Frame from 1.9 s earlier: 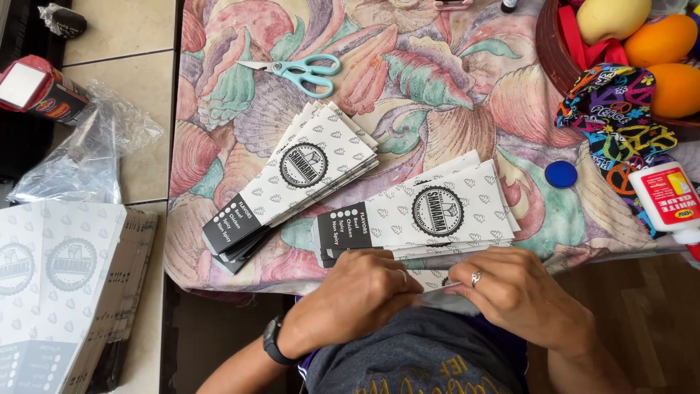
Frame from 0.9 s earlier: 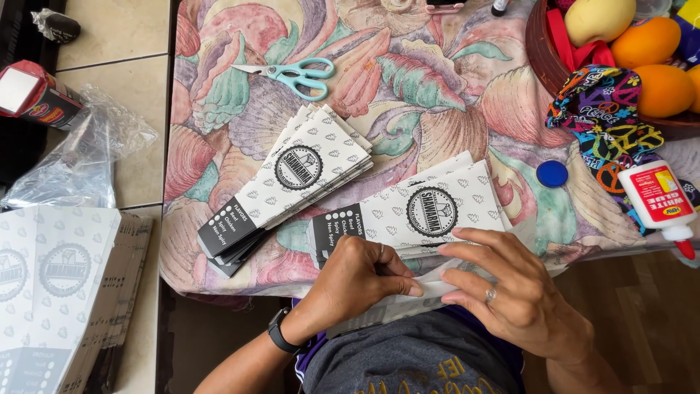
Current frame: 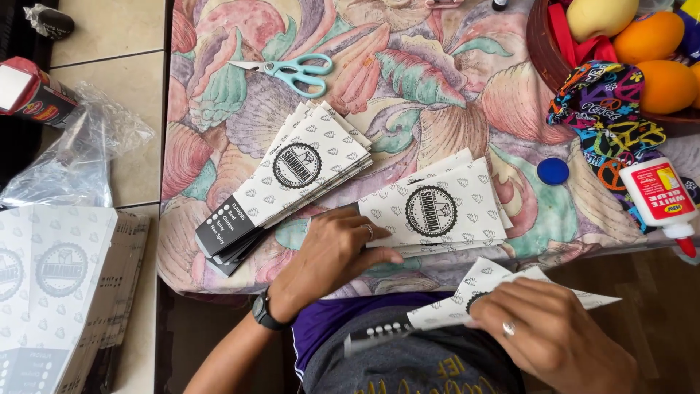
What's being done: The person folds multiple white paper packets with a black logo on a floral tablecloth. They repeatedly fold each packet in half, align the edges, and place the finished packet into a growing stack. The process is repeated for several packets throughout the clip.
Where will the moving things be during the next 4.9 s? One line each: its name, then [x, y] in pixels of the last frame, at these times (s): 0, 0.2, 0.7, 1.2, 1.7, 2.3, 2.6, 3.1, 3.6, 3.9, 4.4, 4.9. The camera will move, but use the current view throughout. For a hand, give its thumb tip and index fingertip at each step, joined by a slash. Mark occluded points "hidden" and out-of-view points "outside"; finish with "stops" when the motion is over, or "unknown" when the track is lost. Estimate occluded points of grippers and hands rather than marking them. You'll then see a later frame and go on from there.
white paper packet with black logo: [465, 306] [439, 293] [432, 297] [458, 365] [446, 210] [413, 225] stops
bunch of white paper packets with black logo: [284, 177] [284, 177] [284, 177] [284, 177] [284, 177] [284, 177] [284, 177] [284, 177] [284, 177] [284, 177] [296, 166] [292, 177]
left hand: [401, 270]/[384, 254] [420, 301]/[410, 290] [413, 279]/[406, 275] [377, 207]/[366, 212] [324, 215]/[336, 197] [378, 276]/[383, 188] [372, 260]/[383, 190] [405, 254]/[394, 188] [396, 236]/[393, 192] [325, 204]/[314, 169] [297, 196]/[277, 174] [294, 210]/[281, 184]
right hand: [479, 314]/[481, 321] [450, 286]/[465, 291] [450, 290]/[466, 289] outside/[491, 368] [480, 227]/[453, 224] [463, 265]/[408, 185] [465, 256]/[417, 184] [430, 256]/[418, 180] [454, 228]/[455, 177] [467, 226]/[469, 174] [491, 224]/[477, 176] [486, 223]/[471, 187]

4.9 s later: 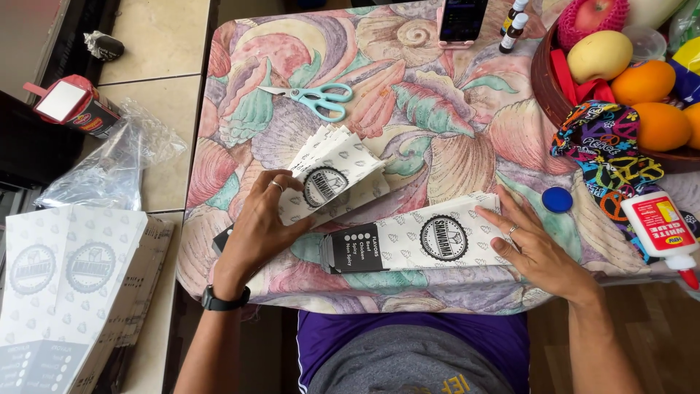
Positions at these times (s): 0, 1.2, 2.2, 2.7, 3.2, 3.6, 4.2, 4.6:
bunch of white paper packets with black logo: [317, 188] [450, 338] [445, 317] [441, 310] [441, 311] [455, 369] [447, 290] [442, 297]
left hand: [312, 221]/[302, 197] [403, 208]/[389, 212] [431, 305]/[426, 304] [441, 316]/[429, 309] [427, 282]/[420, 285] [403, 207]/[387, 212] [435, 302]/[410, 309] [431, 308]/[426, 303]
right hand: [492, 244]/[478, 209] [509, 385]/[515, 386] [467, 310]/[469, 296] [463, 307]/[462, 295] [473, 329]/[483, 331] [499, 393]/[504, 392] [474, 289]/[481, 302] [459, 302]/[457, 291]

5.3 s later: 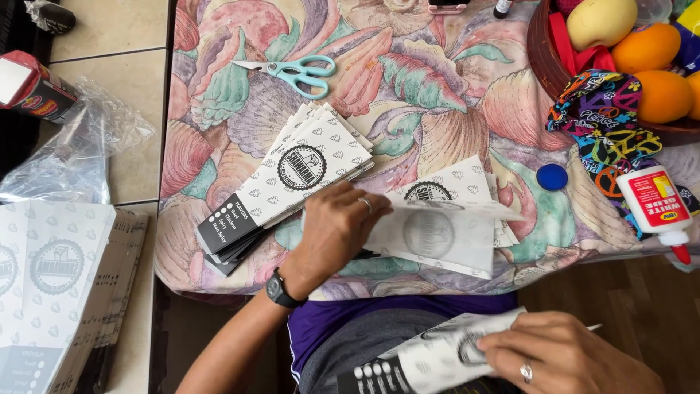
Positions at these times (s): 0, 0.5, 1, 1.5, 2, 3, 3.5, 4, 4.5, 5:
bunch of white paper packets with black logo: [448, 352] [435, 300] [442, 296] [443, 324] [439, 316] [440, 296] [442, 302] [426, 305] [364, 235] [298, 173]
white paper packet with black logo: [421, 228] [413, 216] [410, 219] hidden hidden hidden hidden hidden hidden hidden
white paper packet with black logo: hidden hidden hidden [416, 236] [416, 214] [411, 216] [411, 216] [411, 216] hidden hidden
white paper packet with black logo: hidden hidden hidden hidden hidden hidden hidden hidden [486, 322] [419, 207]
left hand: [393, 207]/[382, 210] [427, 258]/[382, 251] [427, 296]/[419, 291] [386, 205]/[382, 207] [408, 249]/[385, 247] [427, 296]/[403, 293] [436, 294]/[409, 298] [425, 281]/[405, 299] [316, 236]/[316, 234] [198, 216]/[192, 218]
right hand: [498, 369]/[492, 359] [465, 306]/[474, 306] [456, 302]/[465, 286] [497, 375]/[474, 343] [477, 330]/[483, 324] [454, 298]/[453, 279] [456, 283]/[472, 280] [465, 288]/[455, 281] [549, 379]/[535, 356] [420, 233]/[419, 231]

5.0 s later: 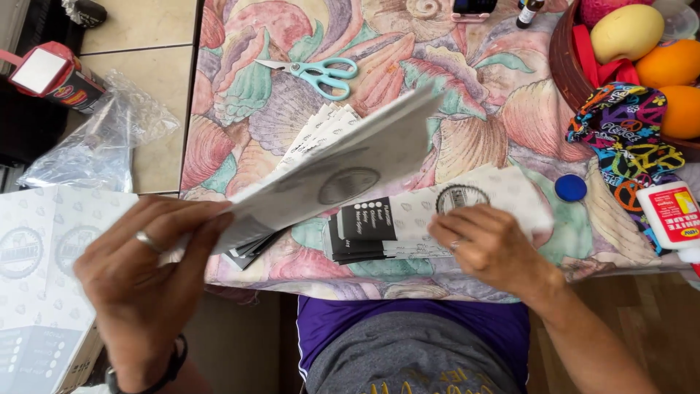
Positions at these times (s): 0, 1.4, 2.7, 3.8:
bunch of white paper packets with black logo: [328, 170] [322, 134] [524, 349] [431, 220]
left hand: [231, 206]/[226, 207] [264, 195]/[260, 199] [421, 195]/[414, 197] [389, 251]/[406, 191]
right hand: [437, 236]/[436, 234] [473, 224]/[466, 227] [605, 391]/[587, 367] [472, 266]/[432, 180]

